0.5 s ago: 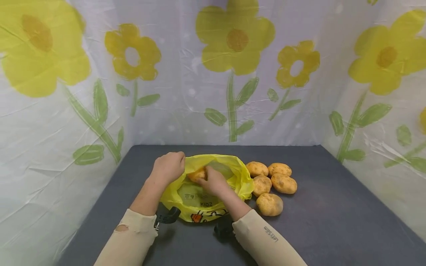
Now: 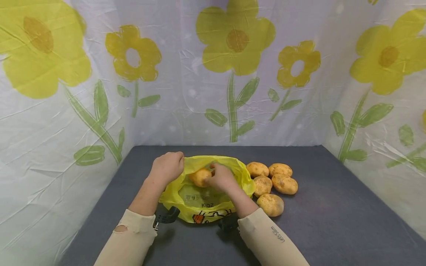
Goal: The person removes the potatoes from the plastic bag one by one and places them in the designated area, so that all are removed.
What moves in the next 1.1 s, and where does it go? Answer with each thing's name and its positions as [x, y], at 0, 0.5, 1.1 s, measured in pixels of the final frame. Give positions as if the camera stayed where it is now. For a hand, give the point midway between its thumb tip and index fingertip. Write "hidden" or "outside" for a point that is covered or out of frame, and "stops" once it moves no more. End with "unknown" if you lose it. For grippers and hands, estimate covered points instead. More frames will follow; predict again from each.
oval yellow potato: [201, 177] [225, 182] [292, 187]
right hand: [202, 173] [228, 180] [294, 189]

